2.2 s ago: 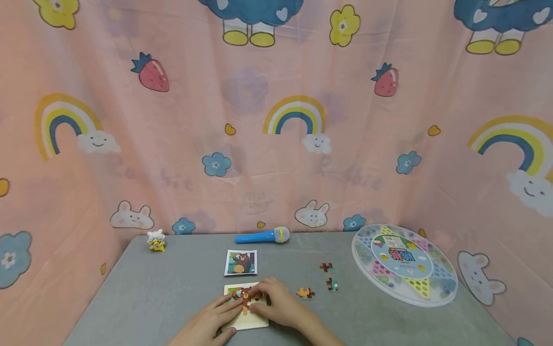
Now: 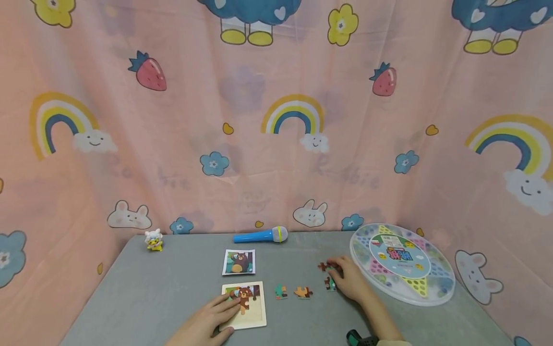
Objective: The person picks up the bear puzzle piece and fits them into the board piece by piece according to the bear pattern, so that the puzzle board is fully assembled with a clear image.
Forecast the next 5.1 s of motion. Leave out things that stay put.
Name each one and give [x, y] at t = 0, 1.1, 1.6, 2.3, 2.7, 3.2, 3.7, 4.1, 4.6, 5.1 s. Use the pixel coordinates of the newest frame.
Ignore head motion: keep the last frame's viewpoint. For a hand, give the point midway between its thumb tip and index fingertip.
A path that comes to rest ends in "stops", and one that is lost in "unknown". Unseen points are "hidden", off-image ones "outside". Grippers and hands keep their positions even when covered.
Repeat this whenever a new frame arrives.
dark brown tree trunk puzzle piece: [325, 266] [321, 265] [297, 263] [260, 297] [256, 301] stops
left hand: [250, 317] [249, 318] [252, 318] [257, 319] [263, 322] stops
right hand: [335, 265] [331, 264] [309, 265] [274, 296] [268, 301] stops

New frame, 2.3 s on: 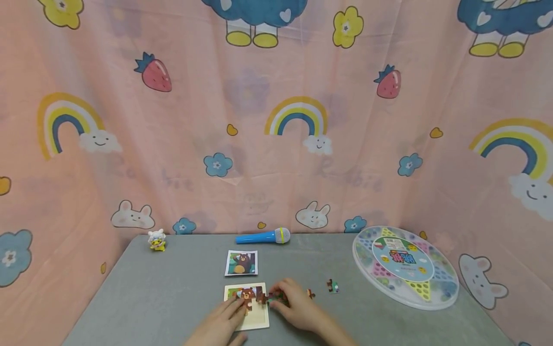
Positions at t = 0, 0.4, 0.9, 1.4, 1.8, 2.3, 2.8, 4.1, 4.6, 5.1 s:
left hand: [259, 320] [266, 324] [264, 323] [264, 323] [264, 324] [263, 323] [263, 323] [257, 317] [245, 311] [244, 312]
right hand: [276, 297] [270, 303] [269, 304] [268, 304] [267, 304] [268, 303] [268, 304] [268, 303] [277, 288] [290, 291]

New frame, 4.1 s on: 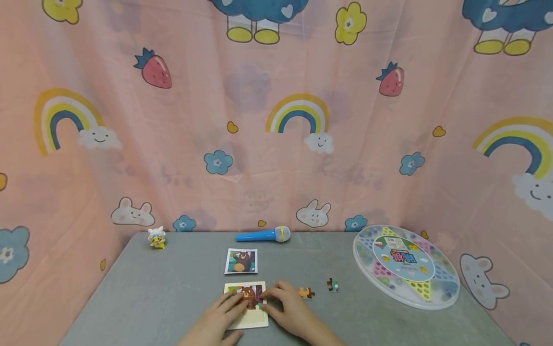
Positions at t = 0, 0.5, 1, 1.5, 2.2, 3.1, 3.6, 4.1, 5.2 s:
green and orange corner puzzle piece: hidden [283, 291] [281, 291] [280, 290] [279, 291] [280, 288] [269, 286] [234, 302] [233, 310]
left hand: [256, 315] [244, 309] [243, 311] [243, 311] [241, 312] [240, 311] [240, 313] [238, 312] [243, 322]
right hand: [267, 302] [277, 287] [289, 290] [290, 293] [289, 291] [290, 288] [279, 288] [249, 305] [244, 314]

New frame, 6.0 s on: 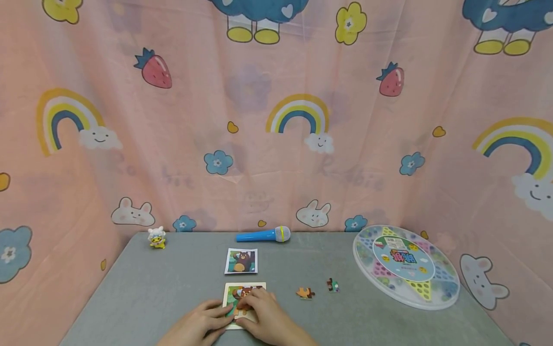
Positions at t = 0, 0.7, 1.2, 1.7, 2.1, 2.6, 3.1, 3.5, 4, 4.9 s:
right hand: [245, 314] [246, 311] [245, 310] [247, 310] [258, 296] [304, 274] [317, 280] [316, 291] [314, 291] [315, 286]

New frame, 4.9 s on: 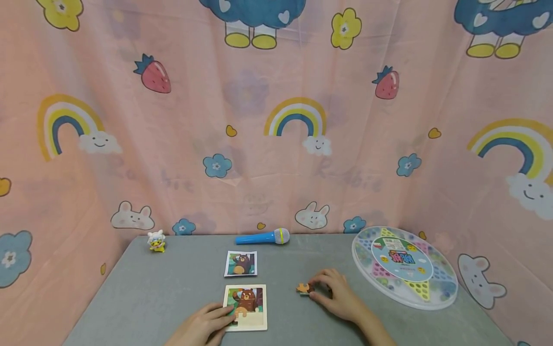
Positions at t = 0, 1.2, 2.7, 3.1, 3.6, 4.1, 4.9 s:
orange bear belly puzzle piece: [305, 288] [292, 275] [245, 315] stops
right hand: [314, 288] [301, 276] [258, 315] stops

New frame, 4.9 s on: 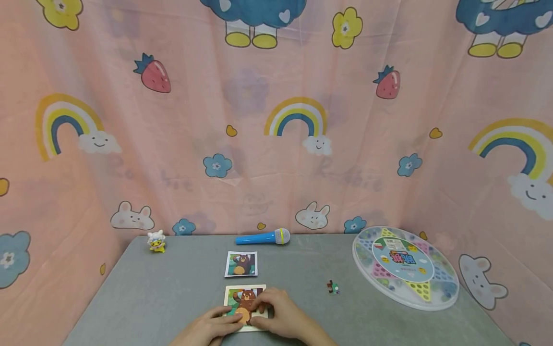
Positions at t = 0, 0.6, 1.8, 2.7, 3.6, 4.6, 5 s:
brown and teal corner puzzle piece: [333, 286] [333, 286] [333, 286] [333, 286] [297, 283] [260, 314] [259, 317]
left hand: [247, 328] [247, 327] [247, 329] [248, 329] [251, 333] [258, 332] [261, 334]
right hand: [257, 314] [282, 289] [341, 284] [341, 286] [306, 284] [270, 316] [269, 318]

